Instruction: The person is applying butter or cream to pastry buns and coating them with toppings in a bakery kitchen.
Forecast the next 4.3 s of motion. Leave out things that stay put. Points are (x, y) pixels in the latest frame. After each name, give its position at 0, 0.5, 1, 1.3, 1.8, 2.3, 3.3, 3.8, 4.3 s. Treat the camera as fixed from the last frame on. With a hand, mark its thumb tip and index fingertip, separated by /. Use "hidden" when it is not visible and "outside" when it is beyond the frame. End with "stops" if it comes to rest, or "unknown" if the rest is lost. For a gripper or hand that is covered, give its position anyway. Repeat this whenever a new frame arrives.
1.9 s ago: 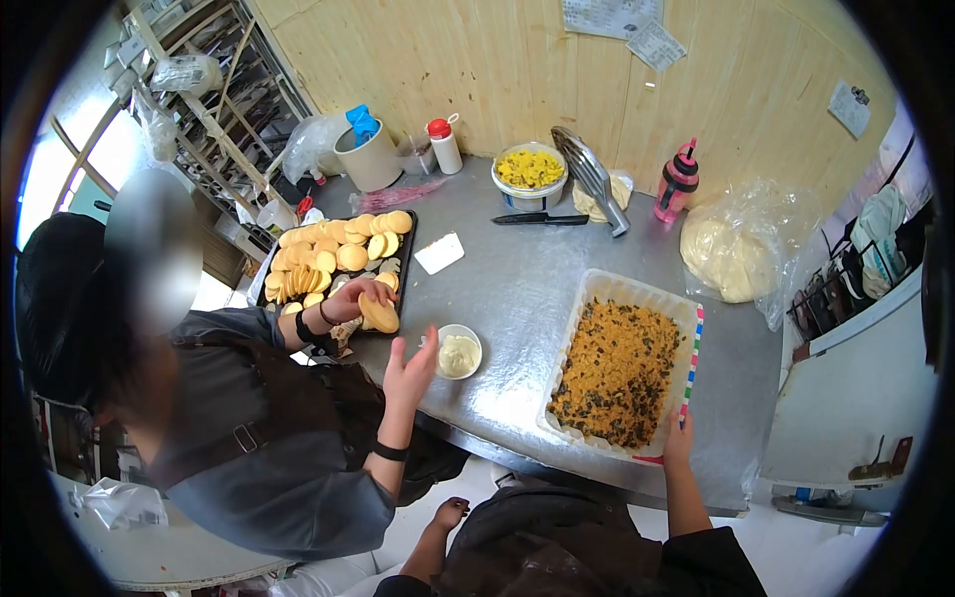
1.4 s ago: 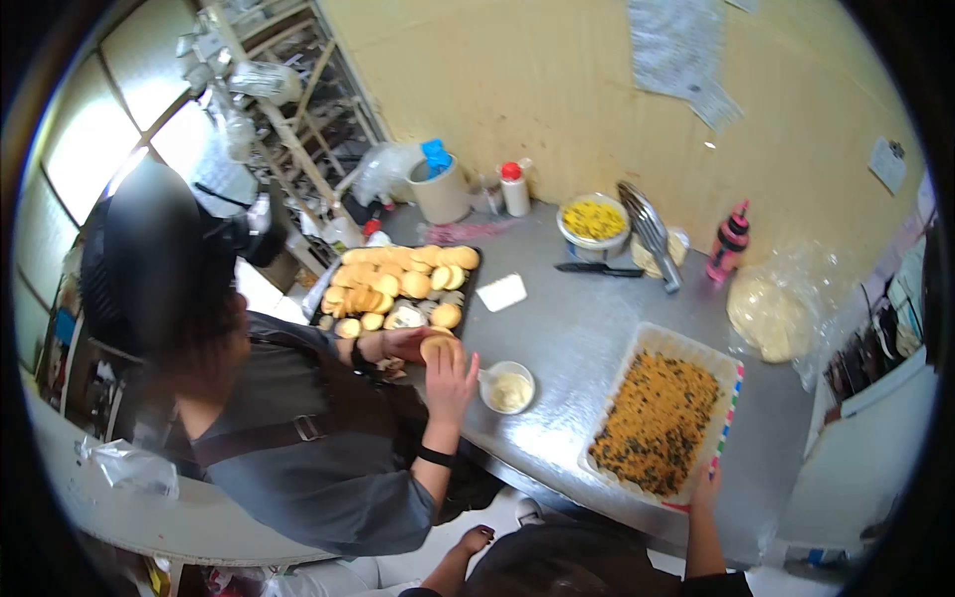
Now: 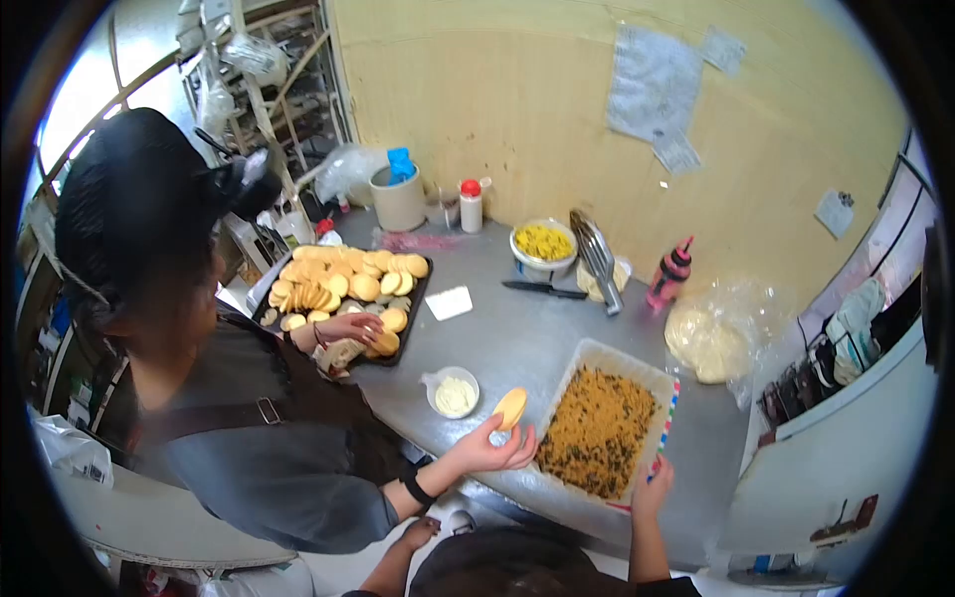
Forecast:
round golden sandwich bun: (509, 409) (509, 409) (509, 409) (527, 427) (548, 453) (498, 479) (427, 493) (430, 476) (454, 474)
left hand: (438, 522)/(440, 524) (459, 517)/(462, 514) (469, 516)/(471, 511) (477, 515)/(479, 511) (497, 509)/(506, 504) (477, 471)/(504, 472) (407, 483)/(416, 477) (400, 464)/(416, 457) (413, 456)/(437, 444)
right hand: (643, 464)/(654, 456) (598, 415)/(566, 412) (549, 427)/(540, 415) (541, 428)/(528, 424) (556, 448)/(552, 443) (502, 499)/(508, 476) (452, 428)/(454, 404) (486, 367)/(465, 378) (456, 497)/(441, 452)

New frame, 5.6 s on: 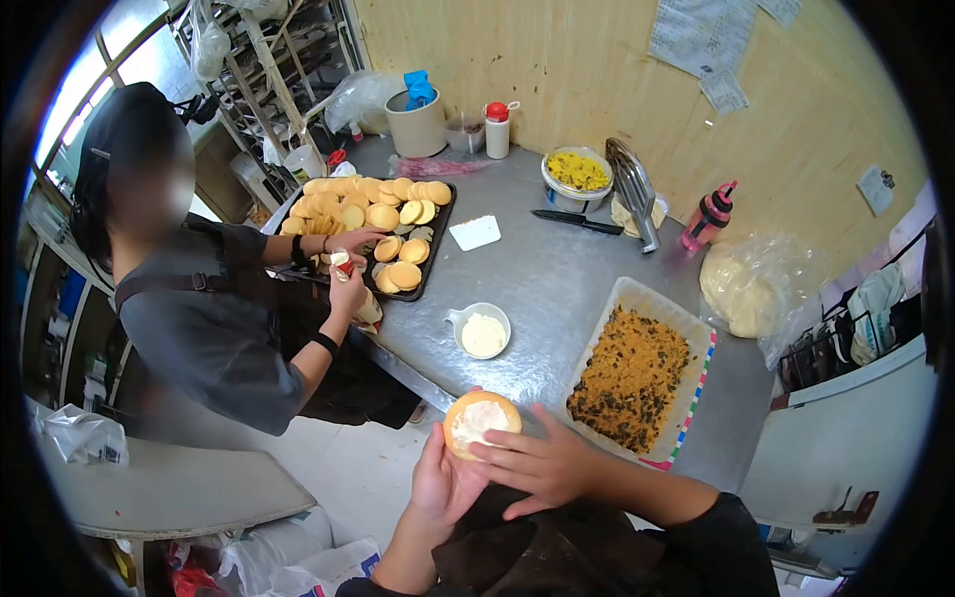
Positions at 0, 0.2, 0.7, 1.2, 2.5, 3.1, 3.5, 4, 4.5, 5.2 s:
round golden sandwich bun: (482, 425) (486, 432) (488, 429) (476, 429) (473, 436) (465, 423) (486, 421) (501, 431) (419, 452) (477, 425)
left hand: (437, 423)/(478, 399) (446, 421)/(487, 399) (430, 417)/(482, 395) (425, 418)/(471, 388) (403, 417)/(476, 391) (400, 412)/(463, 378) (407, 416)/(483, 383) (458, 422)/(494, 398) (380, 446)/(416, 426) (423, 406)/(477, 392)
right hand: (505, 509)/(479, 452) (502, 496)/(482, 434) (513, 514)/(486, 460) (504, 511)/(487, 445) (520, 504)/(492, 450) (506, 510)/(483, 452) (512, 475)/(508, 422) (519, 425)/(517, 395) (470, 364)/(471, 338) (489, 494)/(474, 439)

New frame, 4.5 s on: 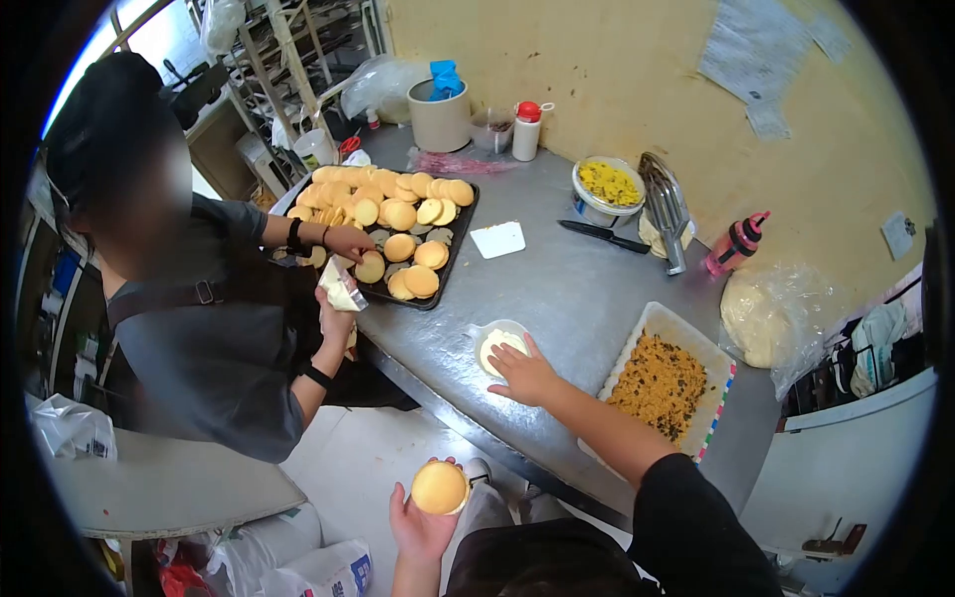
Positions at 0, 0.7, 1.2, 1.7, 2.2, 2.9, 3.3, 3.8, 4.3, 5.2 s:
round golden sandwich bun: (440, 488) (515, 472) (521, 479) (455, 485) (440, 487) (485, 486) (489, 501) (483, 497) (503, 501) (508, 528)
left hand: (398, 481)/(437, 460) (458, 453)/(515, 434) (463, 457)/(521, 437) (409, 470)/(451, 452) (406, 479)/(434, 456) (462, 480)/(483, 444) (461, 497)/(486, 454) (416, 476)/(482, 444) (371, 484)/(491, 426) (327, 494)/(488, 409)
right hand: (492, 387)/(493, 358) (523, 542)/(511, 488) (543, 537)/(534, 475) (499, 382)/(503, 351) (508, 381)/(509, 370) (527, 564)/(506, 520) (561, 574)/(523, 521) (524, 582)/(500, 526) outside/(515, 570) outside/(569, 577)

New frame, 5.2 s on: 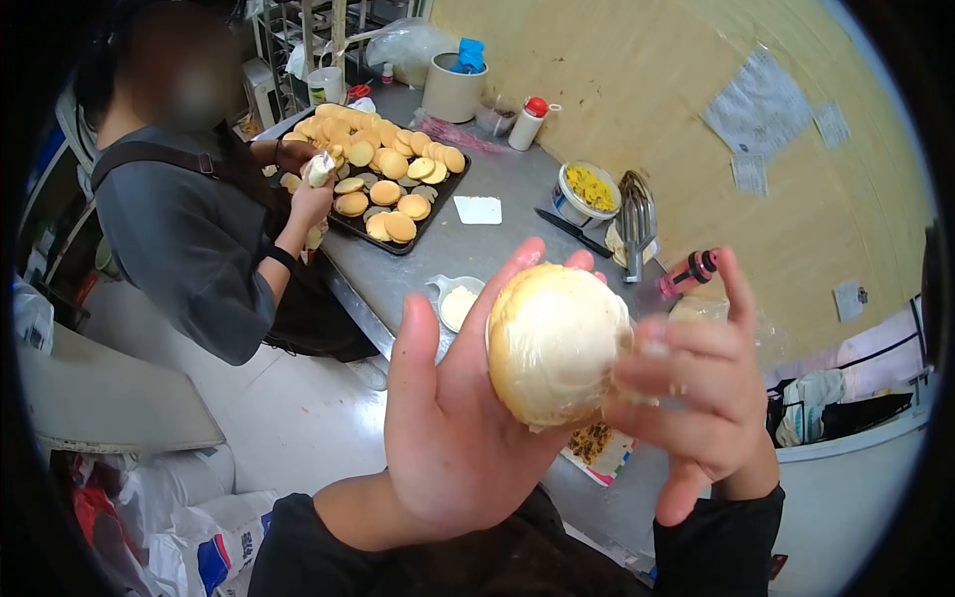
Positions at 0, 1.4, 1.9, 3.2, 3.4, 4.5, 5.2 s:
round golden sandwich bun: (557, 346) (611, 338) (558, 339) (559, 431) (549, 421) (359, 437) (417, 409)
left hand: (392, 285)/(540, 250) (414, 286)/(585, 220) (413, 311)/(518, 222) (497, 362)/(573, 355) (482, 367)/(557, 352) (370, 446)/(346, 411) (422, 427)/(372, 357)
right hand: (625, 554)/(593, 427) (611, 529)/(605, 434) (595, 513)/(616, 364) (570, 504)/(586, 387) (545, 539)/(536, 449) (450, 340)/(455, 312) (466, 486)/(443, 413)

